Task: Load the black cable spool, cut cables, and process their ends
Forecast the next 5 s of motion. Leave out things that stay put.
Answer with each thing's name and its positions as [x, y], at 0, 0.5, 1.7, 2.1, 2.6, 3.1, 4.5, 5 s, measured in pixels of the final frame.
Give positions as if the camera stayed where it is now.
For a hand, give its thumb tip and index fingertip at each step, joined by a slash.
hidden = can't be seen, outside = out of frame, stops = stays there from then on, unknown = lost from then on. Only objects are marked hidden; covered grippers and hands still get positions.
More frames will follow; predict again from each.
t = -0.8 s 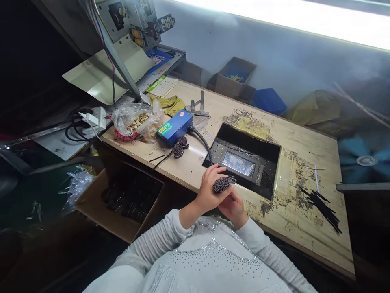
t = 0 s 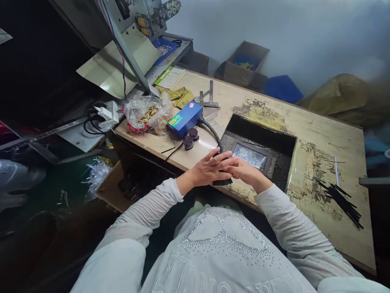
bundle of short black cables: [222, 177] [204, 161] [204, 160] [201, 155] [200, 155] [199, 155] [198, 157] [200, 160]
left hand: [223, 175]/[232, 177] [204, 167]/[203, 156] [205, 165]/[206, 156] [202, 160]/[201, 151] [203, 160]/[202, 153] [201, 160]/[200, 152] [204, 163]/[199, 157] [207, 163]/[201, 155]
right hand: [221, 168]/[222, 172] [207, 166]/[204, 160] [208, 165]/[206, 156] [204, 161]/[204, 149] [205, 164]/[205, 151] [203, 166]/[203, 151] [203, 166]/[202, 153] [210, 170]/[209, 160]

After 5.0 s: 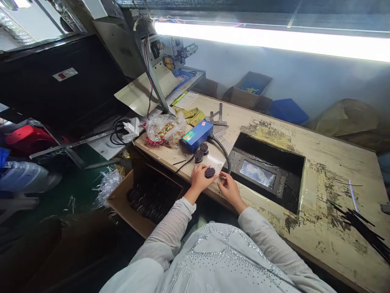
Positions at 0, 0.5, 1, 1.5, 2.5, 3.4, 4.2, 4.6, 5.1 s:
bundle of short black cables: [210, 173] [217, 174] [214, 182] [203, 174] [202, 178] [204, 179] [201, 178] stops
flat metal scraper strip: [224, 142] [224, 142] [224, 142] [224, 142] [224, 142] [224, 142] [227, 143] [245, 143] [256, 164]
left hand: [217, 176]/[211, 168] [225, 180]/[218, 170] [224, 185]/[226, 179] [213, 178]/[210, 172] [208, 182]/[208, 170] [212, 184]/[210, 174] [210, 185]/[205, 170] [210, 184]/[205, 170] [209, 182]/[205, 169]
right hand: [220, 183]/[219, 174] [215, 183]/[213, 176] [213, 193]/[208, 192] [214, 184]/[211, 180] [206, 187]/[196, 173] [229, 177]/[227, 169] [229, 146]/[233, 149] [251, 145]/[251, 145] [260, 164]/[257, 165]

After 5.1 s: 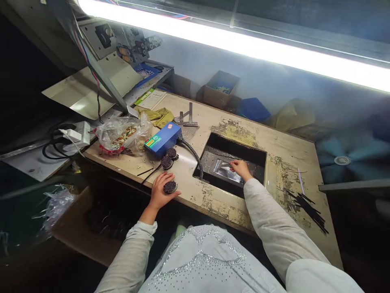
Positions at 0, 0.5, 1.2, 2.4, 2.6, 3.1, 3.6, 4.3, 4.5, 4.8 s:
bundle of short black cables: [170, 187] [170, 188] [170, 187] [170, 183] [185, 186] [187, 187] [190, 180] [218, 173] [225, 170] [222, 169]
flat metal scraper strip: [226, 165] [228, 166] [247, 176] [195, 144] stops
left hand: [180, 191]/[175, 178] [180, 191]/[175, 178] [180, 191]/[176, 178] [182, 184]/[179, 179] [194, 191]/[192, 181] [196, 192]/[193, 182] [198, 176]/[198, 172] [195, 184]/[187, 172] [190, 184]/[184, 173] [188, 183]/[185, 175]
right hand: [231, 164]/[228, 165] [233, 166]/[230, 165] [254, 174]/[251, 174] [211, 156]/[210, 155] [215, 164]/[214, 163] [213, 174]/[212, 173] [200, 179]/[199, 176] [222, 170]/[223, 170] [227, 167]/[228, 167] [224, 166]/[226, 165]

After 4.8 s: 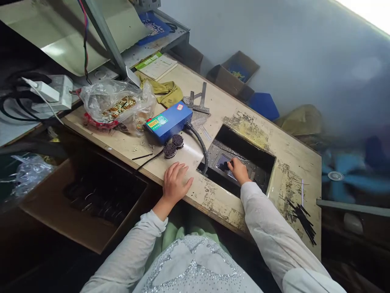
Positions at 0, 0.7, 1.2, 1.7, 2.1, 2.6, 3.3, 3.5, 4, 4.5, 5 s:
bundle of short black cables: [225, 166] [224, 165] [224, 165] [224, 165] [245, 167] [247, 178] [189, 181] [191, 181] [199, 177] [221, 175] [234, 170]
left hand: [191, 177]/[188, 168] [190, 177]/[189, 170] [189, 178]/[190, 170] [189, 178]/[190, 170] [189, 177]/[189, 169] [206, 185]/[204, 168] [197, 193]/[198, 176] [197, 191]/[198, 177] [209, 176]/[206, 168] [210, 177]/[205, 167] [193, 174]/[191, 166]
right hand: [229, 163]/[230, 162] [227, 162]/[230, 161] [227, 162]/[230, 161] [227, 162]/[230, 161] [249, 163]/[251, 163] [251, 170]/[249, 175] [210, 183]/[206, 184] [208, 184]/[206, 184] [212, 181]/[209, 176] [230, 173]/[228, 175] [238, 167]/[240, 167]

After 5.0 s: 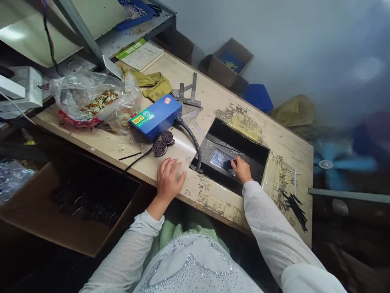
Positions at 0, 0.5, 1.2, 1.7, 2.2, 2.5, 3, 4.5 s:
bundle of short black cables: [229, 165] [229, 166] [229, 165] [231, 164] [265, 165] [261, 171] [194, 180] [199, 194]
left hand: [184, 172]/[183, 164] [184, 172]/[183, 165] [184, 173]/[183, 165] [184, 172]/[183, 165] [184, 171]/[183, 164] [184, 171]/[182, 164] [207, 182]/[203, 170] [214, 209]/[203, 183]
right hand: [232, 162]/[234, 161] [231, 162]/[234, 161] [232, 162]/[235, 161] [234, 161]/[237, 160] [269, 162]/[268, 166] [266, 163]/[267, 167] [209, 178]/[204, 175] unknown

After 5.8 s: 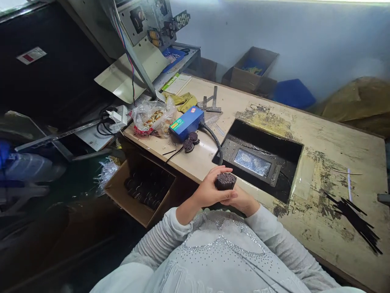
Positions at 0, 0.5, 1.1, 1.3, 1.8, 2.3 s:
bundle of short black cables: [225, 181] [218, 172] [226, 182] [226, 181] [214, 178] [177, 198]
left hand: [239, 196]/[234, 172] [230, 180]/[225, 173] [244, 191]/[235, 180] [245, 188]/[235, 175] [226, 182]/[219, 184] [172, 195]/[179, 195]
right hand: [218, 202]/[214, 189] [218, 190]/[213, 180] [219, 200]/[212, 184] [219, 199]/[212, 184] [220, 198]/[215, 199] [178, 207]/[180, 206]

